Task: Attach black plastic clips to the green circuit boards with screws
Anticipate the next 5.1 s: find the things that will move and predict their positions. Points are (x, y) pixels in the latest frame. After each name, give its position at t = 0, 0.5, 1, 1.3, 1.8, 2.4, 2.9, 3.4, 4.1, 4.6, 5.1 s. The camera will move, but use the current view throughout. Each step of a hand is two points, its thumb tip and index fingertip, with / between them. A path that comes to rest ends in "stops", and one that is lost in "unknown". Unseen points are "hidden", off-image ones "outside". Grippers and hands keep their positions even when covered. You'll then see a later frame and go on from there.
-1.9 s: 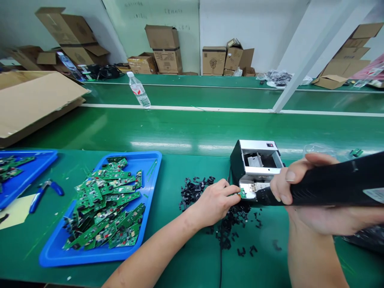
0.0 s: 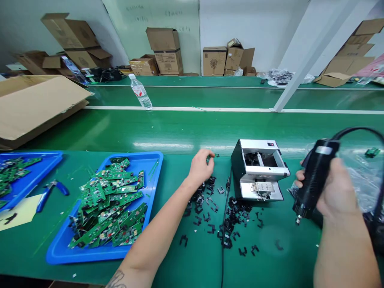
black electric screwdriver: (314, 179) (286, 200) (292, 196) stops
green circuit board: (213, 156) (198, 134) (206, 137) stops
green circuit board: hidden hidden hidden hidden hidden (167, 177) (229, 203) (229, 210) (227, 206) (231, 204) (234, 202)
black plastic clip: hidden hidden hidden hidden hidden (215, 204) (240, 205) (240, 213) (239, 208) (241, 207) (242, 205)
left hand: (210, 160)/(215, 158) (192, 146)/(197, 137) (136, 186)/(135, 183) (137, 182)/(138, 183) (136, 181)/(136, 175) (170, 171)/(174, 167) (233, 207)/(240, 202) (238, 220)/(239, 207) (230, 208)/(231, 206) (236, 206)/(237, 207) (237, 202)/(240, 207)
right hand: (330, 157)/(310, 160) (279, 176)/(282, 174) (291, 179)/(290, 170) (240, 206)/(233, 202) (219, 208)/(217, 211) (220, 205)/(217, 207) (251, 209)/(241, 210) (243, 211)/(243, 215) (244, 209)/(242, 211) (249, 208)/(246, 210) (252, 208)/(247, 209)

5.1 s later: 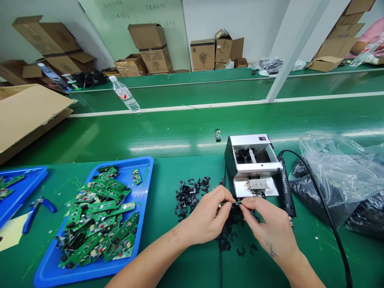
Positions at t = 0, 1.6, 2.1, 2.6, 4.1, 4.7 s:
black electric screwdriver: (285, 190) hidden (327, 185) (320, 188) hidden (325, 188)
green circuit board: (228, 203) (237, 193) stops
left hand: (230, 203)/(234, 207) (230, 200)/(237, 200) stops

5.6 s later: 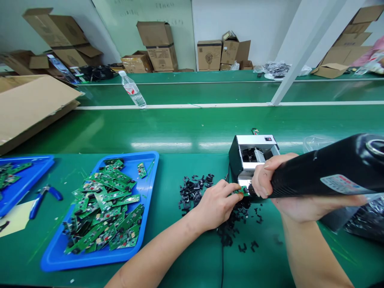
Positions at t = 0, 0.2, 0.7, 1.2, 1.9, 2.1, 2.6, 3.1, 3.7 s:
black electric screwdriver: (318, 172) (316, 174) (330, 168) (311, 182) (292, 195) stops
green circuit board: (242, 191) (241, 191) (240, 192) (226, 186) (224, 185) (225, 186) (232, 201) (231, 202) (239, 192)
black plastic clip: hidden hidden hidden hidden hidden hidden (240, 207) (239, 206) (244, 195)
left hand: (234, 199)/(241, 198) (234, 199)/(242, 197) (242, 200)/(242, 194) (235, 189)/(227, 192) (229, 186)/(226, 189) (227, 188)/(226, 188) (234, 204)/(235, 202) (234, 205)/(233, 204) (235, 194)/(240, 198)
right hand: outside/(267, 173) (366, 213)/(266, 173) (360, 156)/(316, 154) unknown

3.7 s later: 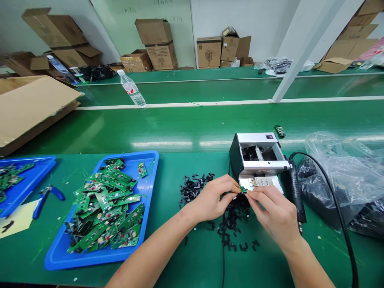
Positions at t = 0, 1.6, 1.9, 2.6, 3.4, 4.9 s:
black electric screwdriver: (295, 194) hidden (337, 169) (325, 162) (311, 154) (327, 182)
left hand: (236, 193)/(241, 197) (225, 194)/(235, 196) stops

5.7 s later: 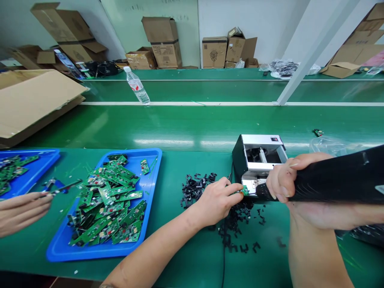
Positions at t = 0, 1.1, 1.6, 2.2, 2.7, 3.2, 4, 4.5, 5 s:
black electric screwdriver: (330, 179) (326, 177) (312, 179) (292, 190) stops
green circuit board: (244, 190) (243, 191) (212, 161) (206, 136) stops
green circuit board: hidden hidden hidden hidden hidden hidden (219, 198) (224, 199) (226, 205)
left hand: (229, 197)/(238, 197) (231, 197)/(239, 198) (211, 162)/(213, 160) (168, 154)/(169, 142) (137, 172)/(131, 172) unknown
right hand: outside/(294, 169) outside/(280, 173) (311, 161)/(311, 165) (292, 172)/(296, 164) (200, 226)/(194, 211) (200, 222)/(199, 217) (245, 206)/(242, 211) (245, 205)/(235, 202) (241, 208)/(239, 212)

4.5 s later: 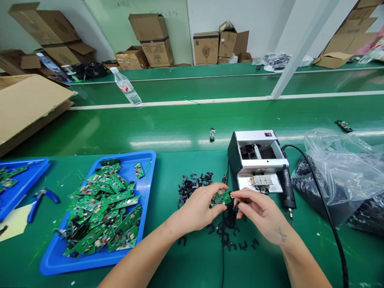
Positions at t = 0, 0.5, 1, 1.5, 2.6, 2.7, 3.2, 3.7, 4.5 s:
black electric screwdriver: (287, 186) (287, 186) (287, 186) (287, 186) (287, 185) (287, 184) (298, 183) (331, 181) (326, 168)
green circuit board: (221, 198) (223, 205) (224, 204) (226, 201) (241, 189) stops
black plastic clip: (235, 200) (234, 206) (233, 208) (235, 204) hidden hidden hidden hidden hidden
left hand: (225, 207)/(228, 192) (227, 212)/(224, 205) (225, 210)/(224, 206) (227, 204)/(228, 208) (231, 193)/(237, 195) stops
right hand: (241, 203)/(232, 201) (237, 206)/(236, 210) (237, 207)/(238, 211) (240, 205)/(241, 209) (276, 176)/(286, 173) (276, 174)/(283, 171) unknown

